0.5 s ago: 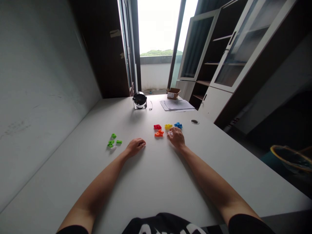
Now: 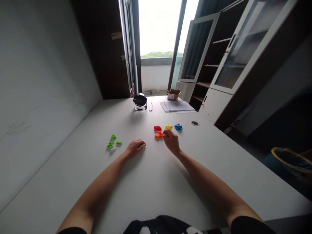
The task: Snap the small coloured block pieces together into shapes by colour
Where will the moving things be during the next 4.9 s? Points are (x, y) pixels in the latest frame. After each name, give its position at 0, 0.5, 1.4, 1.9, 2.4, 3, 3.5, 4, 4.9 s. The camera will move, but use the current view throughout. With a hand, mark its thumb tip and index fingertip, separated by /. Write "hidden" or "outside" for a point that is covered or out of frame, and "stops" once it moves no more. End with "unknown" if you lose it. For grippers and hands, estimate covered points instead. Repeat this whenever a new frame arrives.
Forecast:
green block piece: (119, 143) (119, 143) (119, 143) (129, 137) (127, 138) (132, 137) stops
green block piece: (114, 137) (114, 137) (119, 133) (121, 131) stops
green block piece: (110, 147) (110, 147) hidden hidden (123, 137) hidden hidden (124, 138) (124, 138)
white block piece: (113, 150) (113, 150) hidden hidden hidden (130, 142) (130, 142) (137, 148) (142, 144)
left hand: (145, 146)/(146, 147) (135, 139)/(136, 141) (123, 147)/(124, 140) (130, 138)/(131, 134) (126, 137)/(125, 134) (131, 144)/(132, 140) (130, 144)/(132, 142) (139, 148)/(139, 147) (141, 145)/(141, 143)
right hand: (166, 135)/(164, 134) (152, 147)/(151, 149) (150, 150)/(149, 150) (146, 146)/(146, 145) (146, 148)/(145, 146) (145, 147)/(145, 146) (146, 147)/(145, 146) (145, 147)/(144, 145) (143, 147)/(144, 146)

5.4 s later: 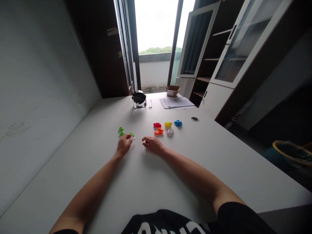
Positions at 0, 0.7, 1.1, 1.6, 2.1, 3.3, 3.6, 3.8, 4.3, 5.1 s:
green block piece: (132, 135) (133, 135) (138, 142) (139, 143) (141, 141) (142, 142) (143, 142) (143, 142) (175, 127) (180, 132)
left hand: (132, 138)/(133, 137) (135, 142)/(136, 136) (138, 144)/(141, 140) (139, 145)/(141, 144) (139, 143)/(139, 142) (140, 142)/(141, 143) (141, 143)/(141, 143) (141, 143)/(141, 143) (138, 143)/(140, 143) (118, 136)/(119, 133)
right hand: (144, 144)/(143, 142) (143, 145)/(142, 143) (147, 140)/(146, 140) (146, 141)/(145, 142) (145, 143)/(142, 139) (144, 144)/(143, 142) (145, 144)/(143, 141) (144, 144)/(143, 143) (176, 128)/(176, 127) (183, 132)/(183, 130)

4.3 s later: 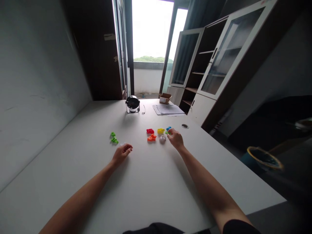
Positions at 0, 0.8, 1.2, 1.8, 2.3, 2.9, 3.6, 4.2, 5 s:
green block piece: (167, 133) (171, 138) stops
green block piece: (113, 135) (113, 135) (112, 137) (112, 139) (112, 141) (137, 148) (139, 152) (138, 150) (139, 149)
left hand: (130, 149)/(132, 149) (108, 141)/(109, 138) (116, 140)/(117, 136) (112, 141)/(113, 140) (115, 139)/(116, 138) (135, 150)/(137, 145) (139, 151)/(139, 149) (136, 148)/(139, 149) (137, 148)/(136, 153)
right hand: (168, 135)/(167, 133) (174, 138)/(174, 137) (166, 138)/(164, 137) (149, 152)/(147, 153) (149, 153)/(146, 154) (146, 153)/(145, 153) (141, 155)/(138, 150) (141, 152)/(140, 152) (141, 152)/(140, 149)

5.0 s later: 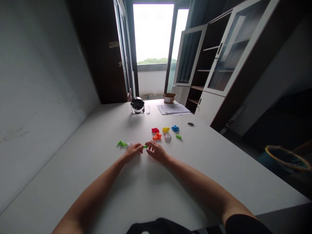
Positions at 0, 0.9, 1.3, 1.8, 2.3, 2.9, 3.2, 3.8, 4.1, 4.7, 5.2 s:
green block piece: (145, 147) (145, 146) (145, 147) (151, 139) (181, 134) hidden hidden hidden hidden (182, 136) (182, 136)
left hand: (143, 146)/(143, 151) (143, 147)/(144, 151) (143, 147)/(144, 152) (143, 148)/(144, 152) (143, 149)/(145, 152) (142, 149)/(144, 150) (135, 143)/(136, 143) (128, 144)/(129, 142) (127, 144)/(128, 141) stops
right hand: (148, 150)/(146, 147) (147, 149)/(146, 145) (147, 149)/(146, 147) (154, 142)/(152, 139) (182, 135)/(184, 134) (176, 136)/(176, 134) (178, 137)/(176, 135) (177, 135)/(176, 133) (174, 134)/(173, 134) (161, 137)/(160, 139) (151, 150)/(150, 152)

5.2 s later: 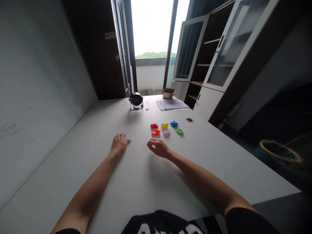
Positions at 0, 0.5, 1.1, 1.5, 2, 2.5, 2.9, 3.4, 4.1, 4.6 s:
green block piece: hidden hidden hidden (125, 138) (127, 137) (128, 138) (128, 138) (137, 139) (145, 146) (146, 143)
left hand: (126, 139)/(126, 136) (125, 140)/(127, 135) (124, 137)/(127, 137) (126, 138)/(126, 136) (128, 138)/(128, 136) (129, 140)/(130, 137) (129, 140)/(130, 136) (138, 140)/(138, 138) (144, 143)/(142, 144) (145, 144)/(146, 143)

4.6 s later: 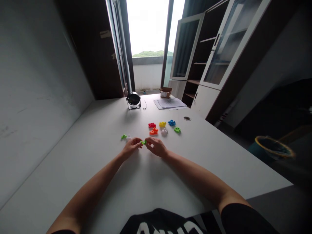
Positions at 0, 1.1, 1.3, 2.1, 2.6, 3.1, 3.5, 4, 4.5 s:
green block piece: (143, 142) (175, 130) stops
green block piece: (124, 136) (124, 136) (124, 136) (124, 136) (125, 138) (137, 138) (143, 142) (151, 134) (177, 129)
left hand: (143, 143)/(143, 143) (141, 144)/(143, 144) (141, 144)/(143, 144) (121, 138)/(123, 134) (125, 139)/(124, 137) (136, 139)/(136, 137) (141, 144)/(141, 143) (136, 141)/(138, 140) (130, 139)/(131, 138)
right hand: (147, 145)/(146, 143) (174, 131)/(176, 130) (174, 131)/(176, 131) (175, 128)/(174, 128) (158, 132)/(157, 133) (148, 144)/(145, 140) (146, 146)/(143, 143) (154, 138)/(151, 134) (179, 130)/(178, 128)

